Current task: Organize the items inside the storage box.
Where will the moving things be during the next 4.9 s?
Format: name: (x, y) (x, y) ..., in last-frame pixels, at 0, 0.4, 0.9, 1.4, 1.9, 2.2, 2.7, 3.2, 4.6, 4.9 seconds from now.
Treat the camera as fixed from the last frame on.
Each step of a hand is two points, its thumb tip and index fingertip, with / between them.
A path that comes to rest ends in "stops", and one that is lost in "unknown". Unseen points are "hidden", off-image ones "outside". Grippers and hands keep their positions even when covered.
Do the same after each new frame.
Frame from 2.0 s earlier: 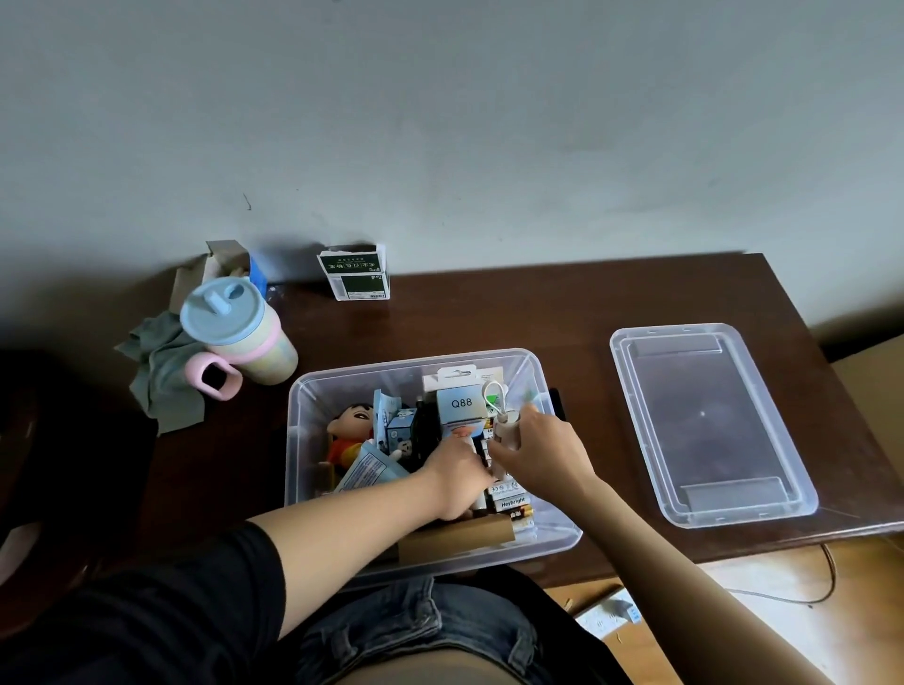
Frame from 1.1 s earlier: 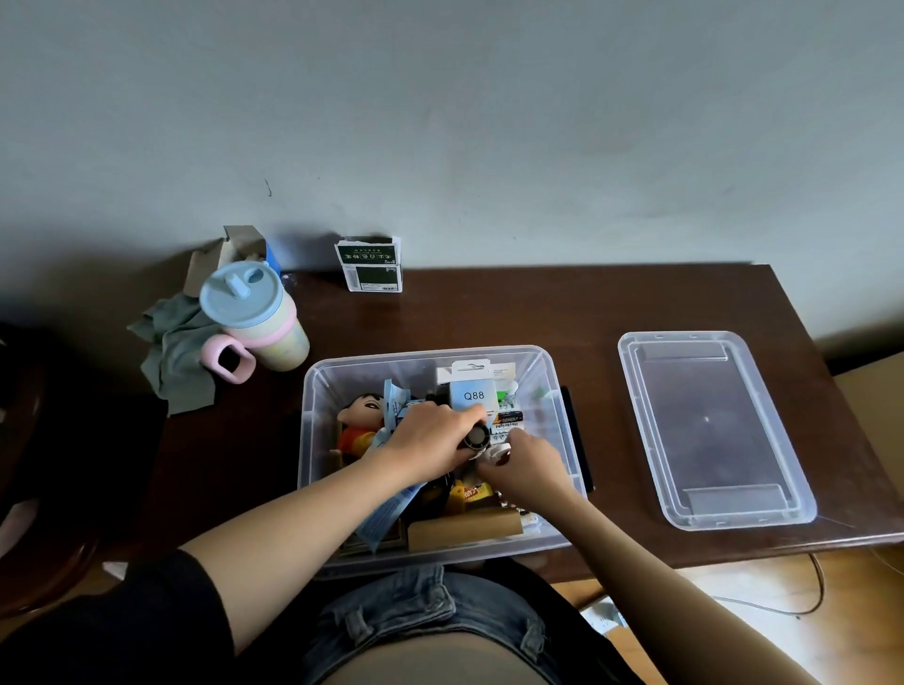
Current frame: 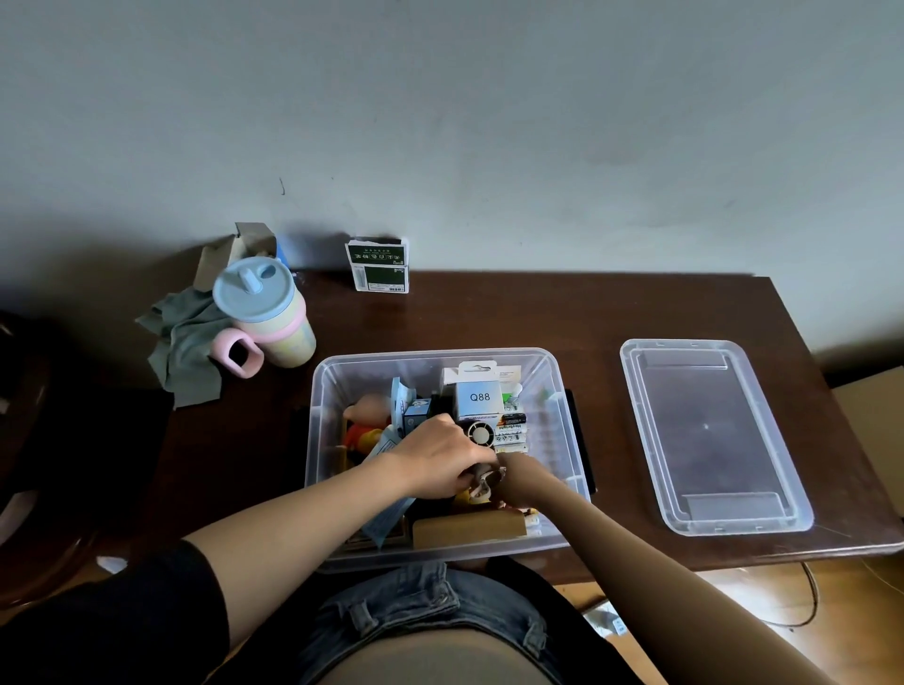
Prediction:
blue wet wipes packet: (386, 508) (386, 508) (386, 508) (386, 508) (386, 486) (385, 483) (336, 419) (349, 412) (382, 406) (376, 409)
blue wet wipes packet: (401, 400) (401, 400) (401, 400) (401, 400) (401, 400) (401, 400) (403, 393) (435, 387) (422, 419) (399, 405)
left hand: (474, 461)/(491, 457) (491, 462)/(493, 452) (488, 466)/(478, 452) (472, 465)/(480, 436) (389, 461)/(374, 443) (391, 477)/(378, 430) (316, 405)/(325, 394) (345, 367)/(380, 368) (414, 426)/(410, 394) (410, 413)/(401, 379)
right hand: (500, 489)/(484, 482) (485, 485)/(499, 497) (522, 487)/(520, 488) (515, 472)/(516, 482) (448, 439)/(458, 453) (430, 395)/(412, 375) (413, 372)/(409, 368) (452, 346)/(453, 361) (418, 363)/(420, 376) (417, 356)/(411, 372)

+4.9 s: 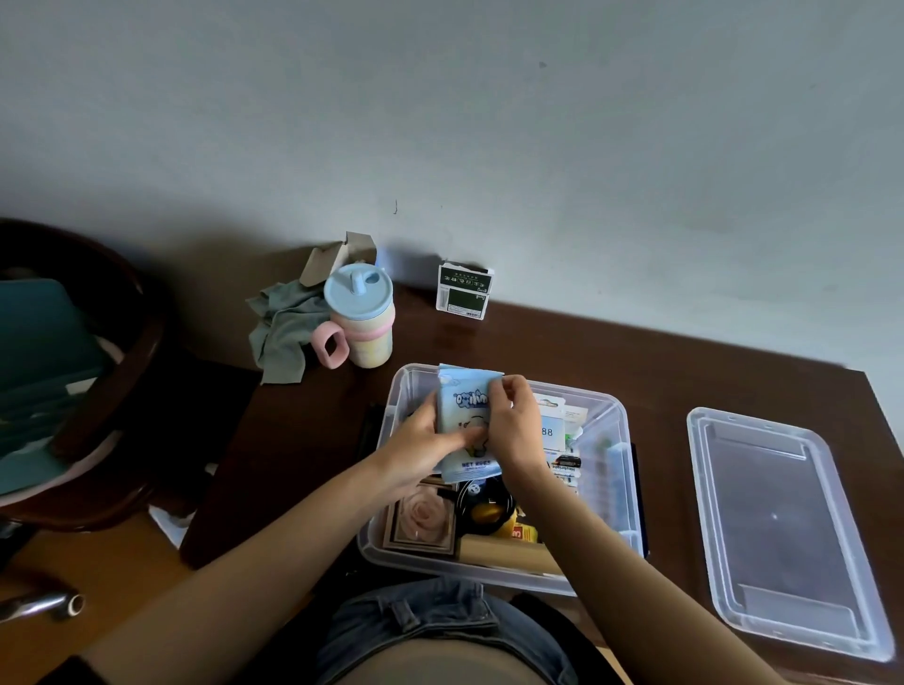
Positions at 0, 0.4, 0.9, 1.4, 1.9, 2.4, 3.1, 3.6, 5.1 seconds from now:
cartoon boy figurine: hidden (428, 444) (424, 447) (538, 463) (578, 485) (556, 524) stops
blue wet wipes packet: (446, 421) (366, 388) (358, 399) (407, 399) (414, 399) (372, 390) (371, 396) (371, 390) hidden
blue wet wipes packet: (469, 421) (370, 387) (356, 396) (413, 402) (423, 402) (373, 385) (360, 382) (362, 378) (446, 423)
thin yellow utility knife: hidden hidden hidden hidden hidden (401, 451) (401, 451) (410, 430) (586, 416)
small black cable bundle with white tie: hidden hidden hidden (433, 465) (433, 465) (433, 465) (433, 441) (433, 426) (573, 443)
left hand: (481, 430)/(476, 398) (379, 383)/(367, 357) (365, 390)/(353, 368) (416, 391)/(408, 376) (422, 392)/(414, 373) (382, 383)/(368, 361) (378, 385)/(363, 365) (381, 382)/(362, 357) (425, 449)/(448, 441)
right hand: (494, 379)/(487, 393) (437, 416)/(442, 426) (422, 423)/(419, 417) (545, 431)/(572, 446) (564, 447)/(587, 470) (426, 434)/(425, 434) (431, 451)/(403, 423) (443, 426)/(442, 413) (567, 451)/(596, 435)

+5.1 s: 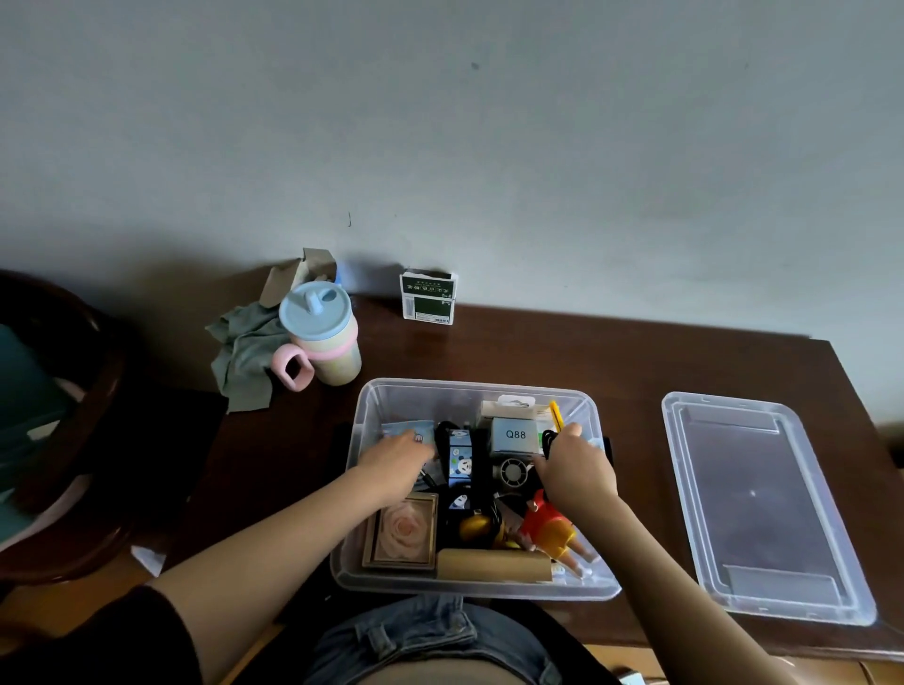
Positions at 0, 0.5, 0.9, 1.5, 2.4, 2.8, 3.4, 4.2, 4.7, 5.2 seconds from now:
cartoon boy figurine: (545, 524) (545, 524) (545, 524) (541, 512) (446, 432) (417, 419) (397, 443) (398, 448) (418, 444) (386, 431)
blue wet wipes packet: (410, 441) (408, 443) (403, 444) (379, 478) (379, 478) (379, 478) hidden hidden hidden hidden
thin yellow utility knife: (557, 415) (559, 424) (544, 436) stops
left hand: (399, 465)/(424, 454) (392, 480)/(412, 476) (395, 478)/(412, 472) (442, 428)/(460, 436) (437, 446)/(442, 384) (388, 416)/(411, 372) (366, 417)/(400, 402) (403, 434)/(431, 420) (428, 432)/(448, 431) (428, 479)/(440, 474)
right hand: (542, 452)/(570, 432) (559, 458)/(574, 424) (550, 439)/(554, 427) (551, 523)/(545, 491) (451, 433)/(471, 378) (420, 426)/(430, 370) (398, 453)/(411, 403) (433, 438)/(443, 422) (490, 443)/(490, 453) (461, 454)/(480, 456)

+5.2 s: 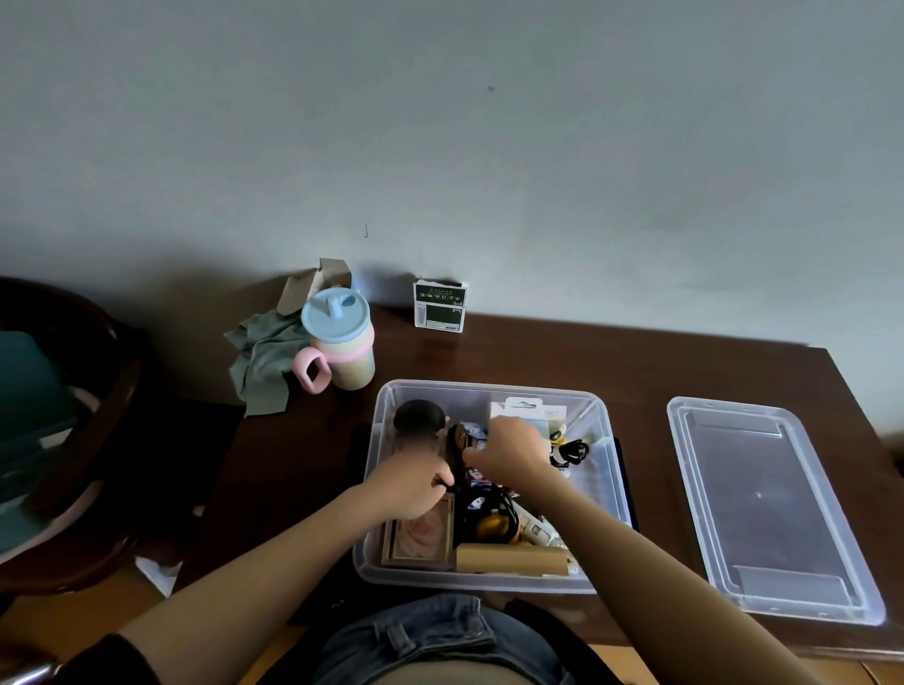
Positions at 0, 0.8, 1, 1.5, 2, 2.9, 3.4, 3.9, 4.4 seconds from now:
yellow panda box: (473, 449) (457, 425) (439, 442) (420, 527) stops
bundled black cable: hidden hidden hidden (466, 436) (466, 436) hidden hidden (461, 425) (494, 435)
left hand: (444, 477)/(455, 474) (455, 419)/(460, 422) (444, 445)/(447, 417) (429, 483)/(419, 486) (435, 491)/(440, 483) (433, 421)/(445, 410) (440, 423)/(441, 411) (416, 441)/(441, 400) (434, 437)/(456, 407)
right hand: (476, 452)/(496, 454) (483, 421)/(475, 422) (465, 438)/(453, 424) (446, 497)/(443, 478) (457, 477)/(448, 481) (465, 446)/(464, 426) (476, 434)/(470, 430) (473, 427)/(478, 432) (504, 433)/(519, 440)

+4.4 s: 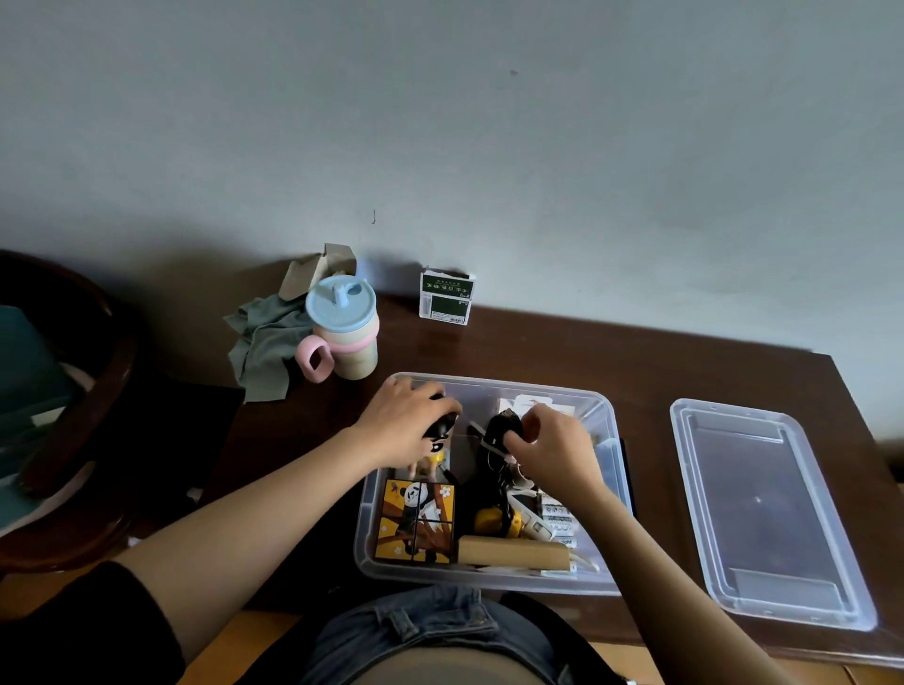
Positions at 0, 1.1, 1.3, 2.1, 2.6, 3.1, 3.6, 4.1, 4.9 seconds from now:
bundled black cable: (500, 432) (570, 514) (569, 515) (560, 502) stops
large coiled black cable: (484, 496) (498, 497) (503, 468) (499, 480) (491, 461) (495, 466) (492, 471) (483, 468) (489, 492)
left hand: (438, 432)/(461, 402) (488, 495)/(498, 491) (484, 457)/(487, 441) (513, 469)/(496, 449) (492, 432)/(485, 420) (486, 464)/(480, 419) (490, 458)/(481, 418) (467, 450)/(460, 417) (470, 470)/(483, 485)
right hand: (510, 431)/(525, 438) (596, 500)/(573, 490) (581, 496)/(568, 490) (560, 498)/(569, 520) (546, 499)/(553, 513) (496, 507)/(504, 508) (489, 511)/(499, 506) (472, 514)/(479, 492) (594, 479)/(592, 450)

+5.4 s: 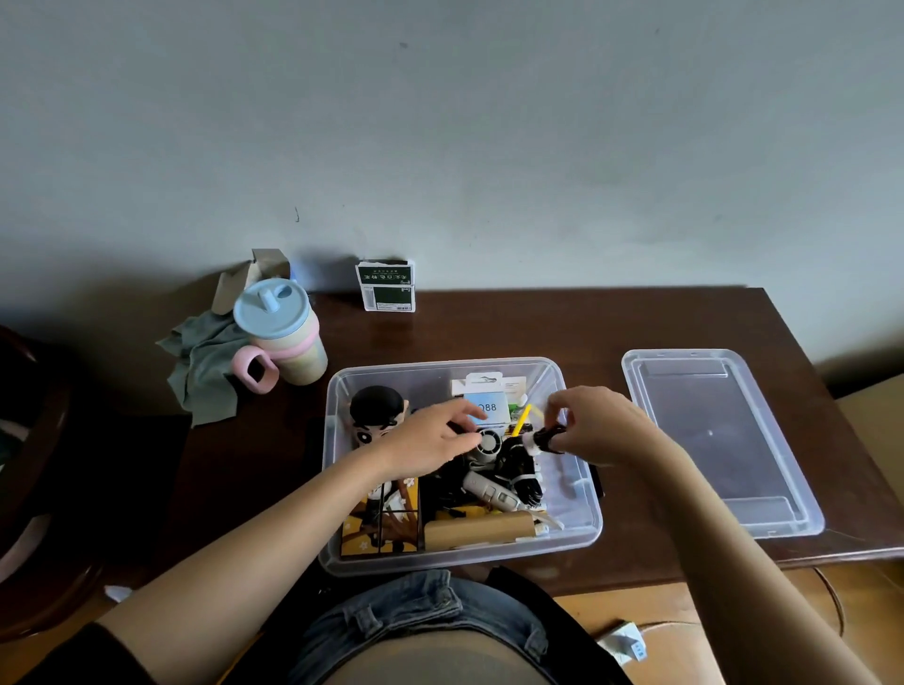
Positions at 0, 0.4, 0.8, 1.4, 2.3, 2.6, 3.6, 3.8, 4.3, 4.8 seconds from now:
bundled black cable: (520, 473) (520, 473) (514, 468) (514, 438) (435, 433) (422, 426) (429, 438) (432, 426) stops
large coiled black cable: (445, 479) (445, 454) (453, 452) (451, 450) (439, 480) (439, 480) (439, 480) (439, 480) (439, 480) hidden
left hand: (482, 432)/(490, 423) (448, 428)/(433, 420) (429, 433)/(433, 404) (417, 446)/(401, 399) (404, 447)/(417, 440) (396, 456)/(409, 464) (410, 451)/(421, 431) (418, 446)/(431, 447) (447, 460)/(455, 453) (468, 476)/(480, 483)
right hand: (547, 435)/(548, 431) (533, 426)/(539, 437) (525, 465)/(524, 462) (500, 437)/(537, 458) (442, 447)/(455, 466) (424, 431)/(437, 444) (442, 431)/(430, 439) (508, 437)/(505, 449) (529, 500)/(530, 497) (492, 467)/(510, 475)

